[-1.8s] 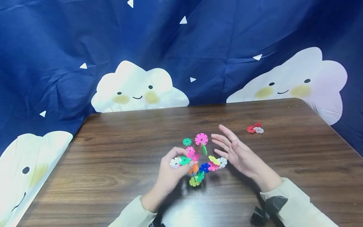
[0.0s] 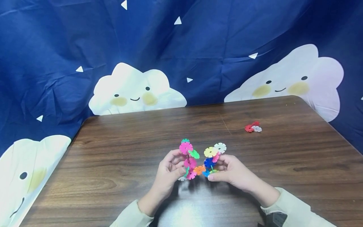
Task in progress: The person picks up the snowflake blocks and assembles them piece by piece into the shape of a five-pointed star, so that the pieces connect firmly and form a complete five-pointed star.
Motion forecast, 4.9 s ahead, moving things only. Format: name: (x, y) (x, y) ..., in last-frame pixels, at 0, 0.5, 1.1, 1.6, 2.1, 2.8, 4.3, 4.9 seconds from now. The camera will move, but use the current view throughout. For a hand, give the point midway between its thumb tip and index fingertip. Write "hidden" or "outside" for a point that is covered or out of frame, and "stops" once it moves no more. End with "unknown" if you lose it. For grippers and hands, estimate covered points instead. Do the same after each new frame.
multicolored snowflake block star assembly: (200, 162) (196, 167) (194, 166) (194, 167) (197, 170) (194, 171) (192, 163) (189, 162)
pink snowflake block: (188, 151) (188, 151) (188, 151) (188, 151) (188, 151) (190, 149) (207, 134) (196, 152)
right hand: (211, 171) (210, 177) (214, 167) (203, 147) (192, 150) (194, 151) (211, 132) (200, 153)

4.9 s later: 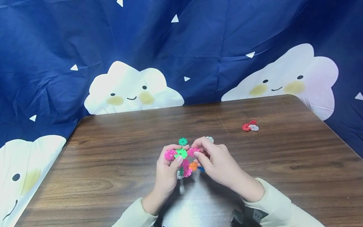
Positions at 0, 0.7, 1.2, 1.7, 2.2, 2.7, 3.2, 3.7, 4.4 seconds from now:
left hand: (187, 153) (190, 153) (193, 156) (193, 152) (192, 154) stops
right hand: (197, 152) (200, 152) (199, 154) (198, 151) (197, 152) (213, 134) (236, 120) (249, 122) (246, 125)

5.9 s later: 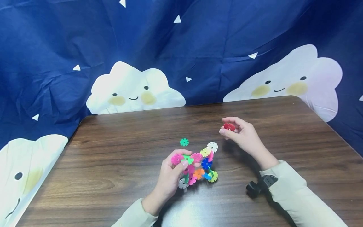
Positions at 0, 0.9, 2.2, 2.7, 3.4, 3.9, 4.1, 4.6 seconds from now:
multicolored snowflake block star assembly: (195, 166) (197, 168) (199, 168) (200, 169) (197, 164) (193, 156) (193, 154) (191, 151)
pink snowflake block: (197, 158) (199, 158) (199, 158) (200, 158) (196, 152) (188, 146) (185, 145) (182, 143)
red and white snowflake block cluster: (229, 128) (213, 141) (209, 145) (209, 145) (203, 140) (195, 135) (192, 134) (187, 131)
left hand: (194, 159) (197, 159) (197, 160) (198, 160) (193, 155) (185, 150) (183, 147) (180, 146)
right hand: (225, 126) (210, 140) (207, 148) (206, 149) (203, 143) (212, 129) (208, 143) (204, 154)

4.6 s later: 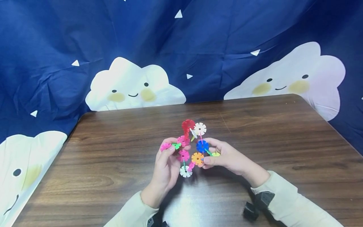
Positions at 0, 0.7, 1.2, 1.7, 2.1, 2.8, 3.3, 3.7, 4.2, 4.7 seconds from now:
multicolored snowflake block star assembly: (192, 149) (197, 153) (198, 160) (198, 161) (197, 162) (195, 159) (195, 162) (197, 166) (200, 169) (202, 172)
pink snowflake block: (183, 141) (185, 149) hidden hidden hidden hidden hidden hidden hidden hidden
red and white snowflake block cluster: (189, 129) (185, 139) (195, 149) (189, 151) (188, 153) (176, 148) (178, 151) (180, 154) (183, 157) (186, 160)
left hand: (180, 144) (184, 144) (193, 151) (197, 153) (195, 153) (185, 149) (186, 151) (188, 155) (190, 159) (194, 161)
right hand: (204, 152) (210, 152) (208, 159) (206, 162) (207, 165) (210, 165) (210, 145) (195, 135) (185, 139) (184, 139)

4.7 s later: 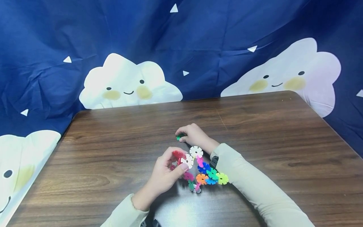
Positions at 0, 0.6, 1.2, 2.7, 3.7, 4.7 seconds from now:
multicolored snowflake block star assembly: (199, 170) (198, 170) (195, 167) (183, 153) (184, 153) (193, 162)
red and white snowflake block cluster: (183, 159) (183, 158) (180, 157) (172, 145) (172, 145) (175, 152)
green snowflake block: (179, 137) (184, 134) (199, 133) (188, 147) (186, 145) (190, 155)
left hand: (191, 160) (191, 159) (189, 157) (181, 146) (180, 146) (185, 153)
right hand: (181, 137) (185, 135) (200, 131) (196, 147) (193, 147) (192, 134)

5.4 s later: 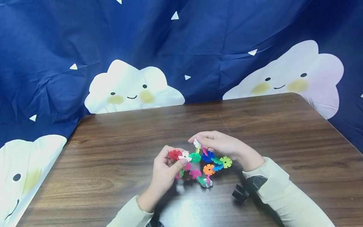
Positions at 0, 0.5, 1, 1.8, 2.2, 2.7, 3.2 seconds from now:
green snowflake block: (195, 158) (192, 156) (191, 153) (194, 150) (195, 150) (192, 151) (191, 152)
left hand: (189, 157) (187, 154) (188, 153) (193, 153) (192, 148) (193, 153) (192, 154)
right hand: (197, 139) (200, 141) (202, 137) (202, 138) (204, 138) (201, 140) (200, 142)

